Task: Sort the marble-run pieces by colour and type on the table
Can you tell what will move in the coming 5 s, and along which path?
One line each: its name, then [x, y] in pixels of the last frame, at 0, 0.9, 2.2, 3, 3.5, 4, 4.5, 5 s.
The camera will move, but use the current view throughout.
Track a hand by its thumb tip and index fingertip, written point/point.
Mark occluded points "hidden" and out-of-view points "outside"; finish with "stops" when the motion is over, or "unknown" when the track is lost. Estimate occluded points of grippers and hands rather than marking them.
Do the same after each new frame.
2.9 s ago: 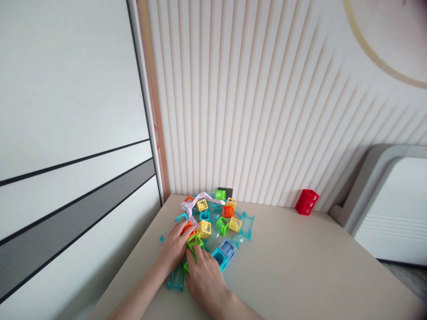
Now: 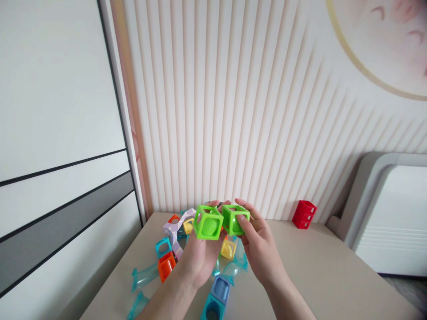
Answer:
green cube block: [208, 222] [208, 223] [218, 210] [224, 210] [217, 204] [194, 189] [201, 191] [202, 190]
green cube block: [236, 220] [229, 228] [224, 229] [224, 232] [217, 224] [200, 208] [205, 211] [206, 212]
left hand: [210, 210]/[215, 204] [222, 218]/[217, 207] [226, 228]/[219, 202] [223, 227]/[223, 208] [217, 220]/[214, 204] [197, 202]/[194, 193] [201, 205]/[199, 194] [201, 205]/[199, 194]
right hand: [241, 212]/[236, 201] [227, 219]/[222, 219] [234, 227]/[231, 203] [229, 228]/[223, 209] [225, 224]/[227, 204] [221, 242]/[215, 245] [220, 255]/[219, 252] [218, 252]/[220, 251]

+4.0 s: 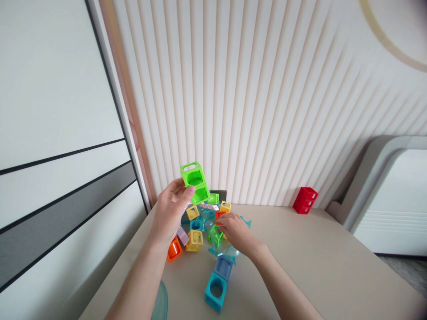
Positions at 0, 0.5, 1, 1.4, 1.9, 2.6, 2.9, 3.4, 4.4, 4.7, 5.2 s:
green cube block: [193, 175] [199, 177] [200, 177] [201, 178] [198, 178] [203, 191] [206, 192] [204, 186] [209, 187] [211, 187] [213, 187]
green cube block: [199, 194] [204, 197] [205, 197] [206, 198] [206, 196] [205, 210] [208, 211] [209, 202] [212, 204] stops
green cube block: [216, 236] [216, 234] [217, 233] [217, 229] [226, 204] [228, 192] [228, 194] [225, 198] [227, 200] stops
left hand: [195, 188]/[193, 181] [200, 190]/[198, 181] [200, 190]/[198, 181] [201, 191]/[199, 183] [202, 188]/[197, 183] [214, 199]/[203, 193] [213, 197]/[206, 193] [205, 189]/[204, 192] [208, 192]/[206, 194] [211, 195]/[207, 194] [212, 199]/[209, 192]
right hand: [222, 227]/[217, 230] [221, 238]/[220, 236] [219, 235]/[221, 234] [222, 223]/[223, 228] [232, 198]/[232, 208] [233, 202]/[237, 205] [235, 198]/[232, 201] [231, 202]/[229, 205] [233, 200]/[233, 198] [233, 199]/[230, 192] [232, 197]/[232, 191]

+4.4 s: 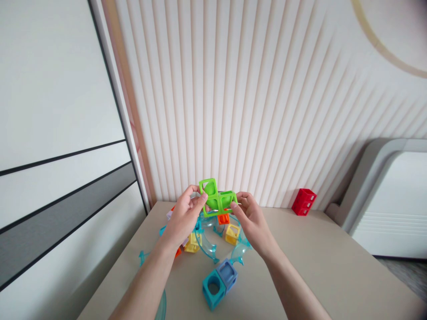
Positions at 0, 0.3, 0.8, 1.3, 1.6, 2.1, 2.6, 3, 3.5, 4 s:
green cube block: [209, 188] [211, 189] [213, 189] [212, 190] [214, 186] [208, 191] [166, 177] [165, 176] [167, 177] [172, 177]
green cube block: [211, 205] [212, 207] [214, 206] [213, 207] [215, 204] [210, 210] [174, 192] [172, 191] [174, 191] [179, 193]
green cube block: [228, 202] [229, 206] [231, 205] [230, 206] [232, 203] [227, 205] [190, 185] [189, 185] [191, 184] [195, 187]
left hand: [208, 193]/[205, 196] [211, 196]/[207, 195] [212, 200]/[209, 194] [214, 201]/[208, 194] [210, 195]/[199, 180] [220, 205]/[208, 186] [184, 183]/[171, 175] [182, 182]/[170, 174] [184, 182]/[171, 173] [186, 184]/[173, 173]
right hand: [233, 201]/[232, 199] [232, 200]/[230, 194] [232, 198]/[231, 192] [231, 200]/[232, 194] [233, 199]/[235, 191] [228, 204]/[229, 194] [230, 201]/[228, 194] [215, 200]/[214, 193] [218, 202]/[217, 199] [220, 198]/[219, 194]

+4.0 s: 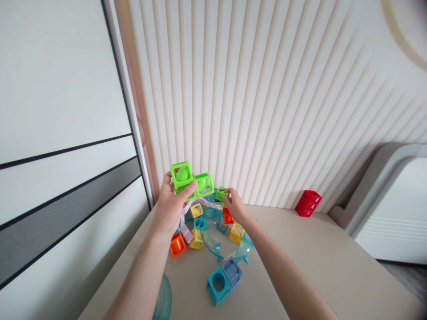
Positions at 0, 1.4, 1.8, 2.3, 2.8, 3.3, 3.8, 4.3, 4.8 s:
green cube block: [181, 174] [188, 176] [189, 176] [188, 175] [188, 176] [190, 176] [190, 177] [192, 178] [218, 192]
green cube block: [189, 190] [192, 192] [193, 192] [193, 193] [192, 193] [194, 194] [194, 194] [196, 195] [216, 209]
green cube block: [204, 185] [208, 188] [209, 188] [210, 189] [209, 190] [211, 190] [212, 192] [212, 192] [232, 213]
green cube block: [222, 195] [232, 191] [231, 188] [225, 191] [227, 195] [224, 204] [222, 203] [232, 195] [247, 194]
left hand: [196, 182]/[182, 170] [201, 185]/[189, 173] [201, 185]/[189, 173] [201, 186]/[188, 173] [202, 186]/[189, 173] [203, 187]/[190, 174] [203, 188]/[191, 174] [205, 188]/[192, 173] [227, 202]/[216, 184]
right hand: [225, 196]/[223, 193] [232, 193]/[233, 187] [231, 192]/[233, 182] [227, 198]/[225, 184] [224, 200]/[228, 188] [219, 208]/[223, 197] [216, 206]/[223, 205] [227, 195]/[231, 192] [242, 195]/[246, 188]

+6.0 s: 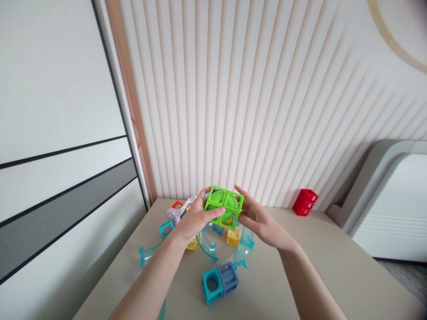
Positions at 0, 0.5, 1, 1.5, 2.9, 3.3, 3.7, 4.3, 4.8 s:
green cube block: [217, 196] [215, 196] [214, 193] [214, 195] [228, 200] [224, 205] [225, 206] [224, 202] [226, 202]
green cube block: [213, 213] [213, 214] [212, 212] [213, 214] [228, 221] [226, 225] stops
green cube block: [229, 220] [229, 218] [228, 216] [232, 215] [247, 220] [242, 223] [243, 223] [240, 218] [242, 223]
green cube block: [234, 202] [233, 200] [232, 196] [232, 195] [246, 199] [239, 202] [239, 202] [236, 198] [240, 201]
left hand: [225, 208]/[216, 188] [226, 205]/[216, 188] [225, 203]/[213, 187] [226, 202]/[215, 188] [239, 231]/[228, 185] [237, 235]/[232, 194] [239, 234]/[232, 194] [229, 223]/[232, 190] [231, 228]/[233, 191]
right hand: [237, 215]/[234, 186] [237, 203]/[233, 186] [236, 202]/[229, 187] [235, 202]/[233, 187] [255, 210]/[253, 186] [249, 213]/[243, 190] [255, 216]/[243, 191] [229, 210]/[238, 185] [235, 209]/[239, 183]

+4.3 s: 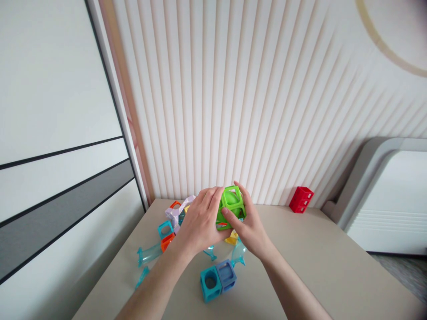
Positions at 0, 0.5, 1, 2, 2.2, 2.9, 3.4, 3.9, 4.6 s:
green cube block: [221, 200] [223, 201] [222, 200] [222, 195] [225, 181] [217, 186] stops
green cube block: [222, 220] [223, 223] [220, 222] [219, 214] [217, 195] [219, 205] [214, 205] stops
green cube block: [237, 216] [238, 220] [236, 222] [238, 218] [231, 206] [237, 203] [231, 207] stops
green cube block: [233, 196] [236, 199] [236, 200] [240, 198] [241, 191] [235, 183] [234, 188] stops
left hand: [226, 221]/[229, 188] [228, 225]/[229, 189] [229, 227]/[229, 187] [229, 226]/[216, 181] [217, 205]/[215, 181] [207, 198]/[207, 176] [213, 195]/[210, 186] [217, 198]/[212, 191] [228, 214]/[202, 175]
right hand: [225, 208]/[234, 183] [231, 207]/[235, 182] [226, 210]/[232, 187] [234, 200]/[230, 192] [240, 195]/[235, 186] [239, 196]/[235, 191] [234, 198]/[227, 194] [240, 194]/[228, 193] [238, 194]/[230, 194]

